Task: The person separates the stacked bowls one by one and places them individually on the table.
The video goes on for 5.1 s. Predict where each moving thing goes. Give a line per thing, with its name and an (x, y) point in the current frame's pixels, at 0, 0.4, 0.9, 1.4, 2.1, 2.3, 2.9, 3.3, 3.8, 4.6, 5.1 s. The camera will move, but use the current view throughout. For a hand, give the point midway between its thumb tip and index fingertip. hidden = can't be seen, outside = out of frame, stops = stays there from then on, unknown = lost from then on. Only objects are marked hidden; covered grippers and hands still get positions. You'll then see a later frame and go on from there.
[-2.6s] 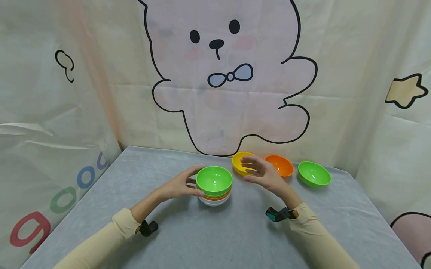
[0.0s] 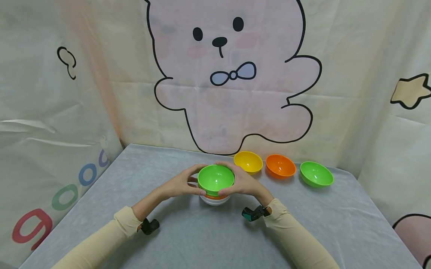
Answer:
green plastic bowl: (216, 179) (216, 179) (220, 174) (228, 168) (248, 169) (253, 170) (268, 176) (280, 178) (297, 179) (335, 185) (358, 185)
right hand: (218, 179) (218, 179) (223, 171) (230, 166) (251, 168) (256, 169) (271, 175) (283, 178) (300, 179) (340, 184) (362, 183)

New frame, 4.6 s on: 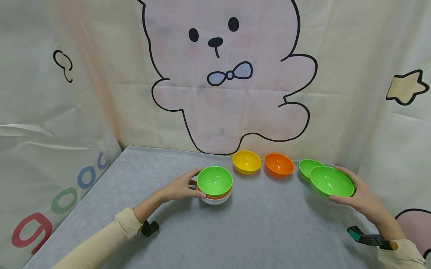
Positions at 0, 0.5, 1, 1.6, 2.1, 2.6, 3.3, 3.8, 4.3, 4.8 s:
green plastic bowl: (332, 182) (355, 181) (360, 180) (354, 178) stops
right hand: (337, 181) (360, 180) (367, 181) (361, 180) (358, 182) (360, 184) (370, 177) (345, 163) (309, 159) (280, 160)

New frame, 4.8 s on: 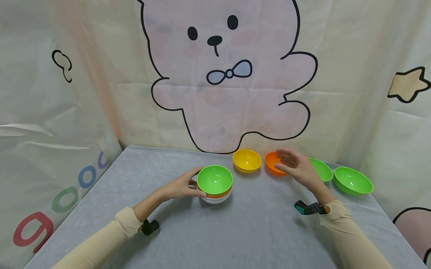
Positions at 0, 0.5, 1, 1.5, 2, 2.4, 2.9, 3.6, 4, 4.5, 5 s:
green plastic bowl: (215, 181) (215, 181) (215, 181) (215, 181) (215, 181) (215, 181) (215, 181) (215, 181) (215, 181) (217, 176) (228, 169)
right hand: (280, 159) (265, 163) (254, 168) (244, 172) (231, 176) (224, 178) (220, 179) (220, 180) (220, 180) (224, 175) (234, 168)

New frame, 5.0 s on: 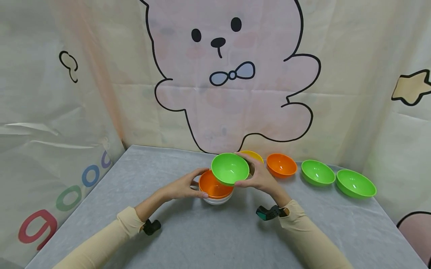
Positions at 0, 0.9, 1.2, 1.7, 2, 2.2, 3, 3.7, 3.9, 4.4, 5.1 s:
green plastic bowl: (230, 170) (254, 171) (262, 174) (271, 177) (278, 181) (282, 183) (308, 189) (328, 194) (334, 197) (352, 204) (370, 213)
right hand: (236, 169) (260, 171) (267, 174) (278, 178) (286, 181) (290, 183) (316, 190) (337, 194) (344, 196) (362, 203) (380, 211)

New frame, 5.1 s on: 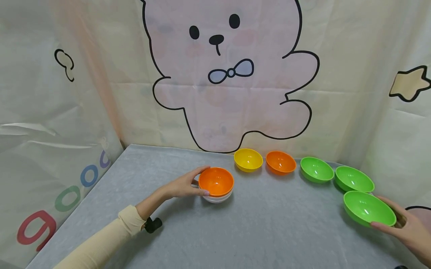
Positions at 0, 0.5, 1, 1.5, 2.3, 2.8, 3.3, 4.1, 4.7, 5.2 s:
right hand: (378, 207) (380, 209) (383, 212) (390, 203) (374, 188) (339, 180) (308, 173) (275, 171) (262, 170) (246, 173)

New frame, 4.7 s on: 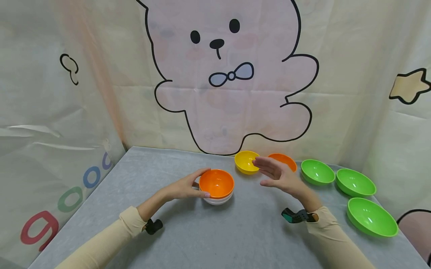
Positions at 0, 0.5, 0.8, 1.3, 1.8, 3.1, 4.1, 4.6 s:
orange plastic bowl: (217, 184) (217, 184) (217, 184) (217, 184) (217, 184) (223, 174) (258, 175) (270, 178)
right hand: (261, 172) (246, 174) (236, 177) (226, 181) (222, 183) (228, 174) (263, 174) (275, 178)

